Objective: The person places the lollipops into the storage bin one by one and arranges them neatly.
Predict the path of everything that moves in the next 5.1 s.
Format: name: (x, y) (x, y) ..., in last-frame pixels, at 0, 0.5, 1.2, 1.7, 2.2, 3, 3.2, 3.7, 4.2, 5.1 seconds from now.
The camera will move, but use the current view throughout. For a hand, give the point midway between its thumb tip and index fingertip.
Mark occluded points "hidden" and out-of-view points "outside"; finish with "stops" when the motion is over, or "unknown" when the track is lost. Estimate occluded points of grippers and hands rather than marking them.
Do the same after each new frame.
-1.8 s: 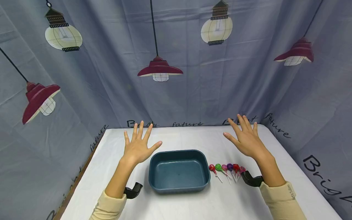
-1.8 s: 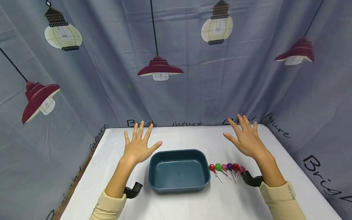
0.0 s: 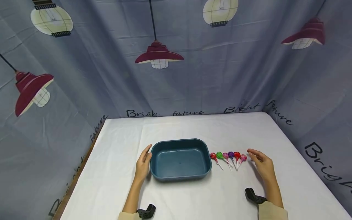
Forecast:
pink lollipop: (243, 159) (243, 159) (243, 158) (243, 159) (244, 160) (247, 164) (248, 162) (235, 149) (202, 138) (162, 151)
right hand: (254, 151) (250, 155) (249, 156) (249, 156) (250, 157) (252, 161) (253, 158) (240, 145) (207, 136) (167, 148)

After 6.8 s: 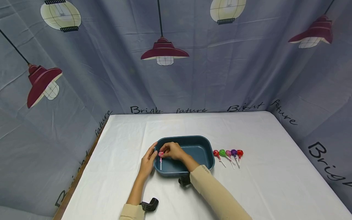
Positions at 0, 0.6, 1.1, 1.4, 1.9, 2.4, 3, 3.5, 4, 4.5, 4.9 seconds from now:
red lollipop: (240, 155) (240, 155) (240, 155) (240, 155) (240, 155) (240, 155) (239, 154) (239, 154) (240, 155) (242, 153) (233, 148)
right hand: (164, 154) (167, 152) (175, 142) (195, 135) (241, 139) (249, 149) (244, 151) (244, 152) (245, 153) (246, 151) (239, 147)

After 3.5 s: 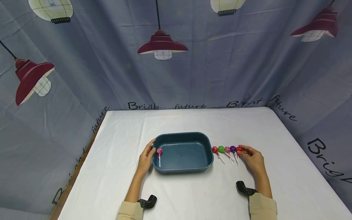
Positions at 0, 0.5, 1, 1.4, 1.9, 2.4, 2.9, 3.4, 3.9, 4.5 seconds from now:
red lollipop: (239, 152) (240, 153) (242, 151) (233, 146) (213, 137) (184, 141) (168, 146) (166, 152) stops
right hand: (243, 149) (244, 149) (245, 149) (238, 144) (219, 136) (188, 139) (171, 145) (169, 150) stops

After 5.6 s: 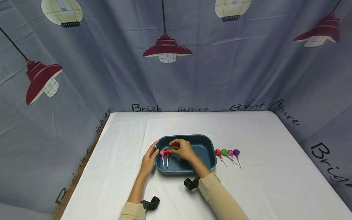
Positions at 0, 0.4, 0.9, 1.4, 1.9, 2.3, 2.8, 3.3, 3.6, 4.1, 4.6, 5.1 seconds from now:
purple lollipop: (237, 154) (237, 154) (237, 154) (237, 154) (237, 154) (236, 153) (237, 153) (237, 153) (238, 154) (241, 152) (241, 148) (225, 145)
right hand: (174, 148) (179, 144) (209, 134) (241, 141) (245, 148) (242, 149) (240, 150) (241, 151) (241, 151) (244, 150) (244, 146) (228, 143)

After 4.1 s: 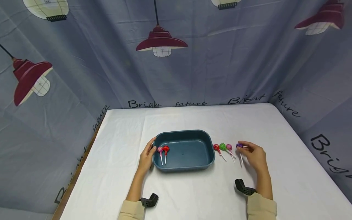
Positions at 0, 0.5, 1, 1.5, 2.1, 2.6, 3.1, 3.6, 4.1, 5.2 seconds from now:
purple lollipop: (239, 147) (239, 143) (223, 140) (197, 141) (177, 144) (173, 145) (172, 149) stops
right hand: (243, 145) (243, 141) (226, 138) (200, 140) (179, 141) (175, 144) (175, 148) (174, 148) (174, 148) (180, 142)

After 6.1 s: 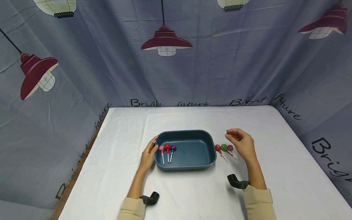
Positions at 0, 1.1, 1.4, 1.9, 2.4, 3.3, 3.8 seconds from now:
pink lollipop: (230, 150) (231, 149) (231, 149) (236, 151) (244, 148) (225, 137) (204, 139)
right hand: (232, 134) (235, 146) (234, 146) (239, 148) (247, 145) (229, 134) (208, 137)

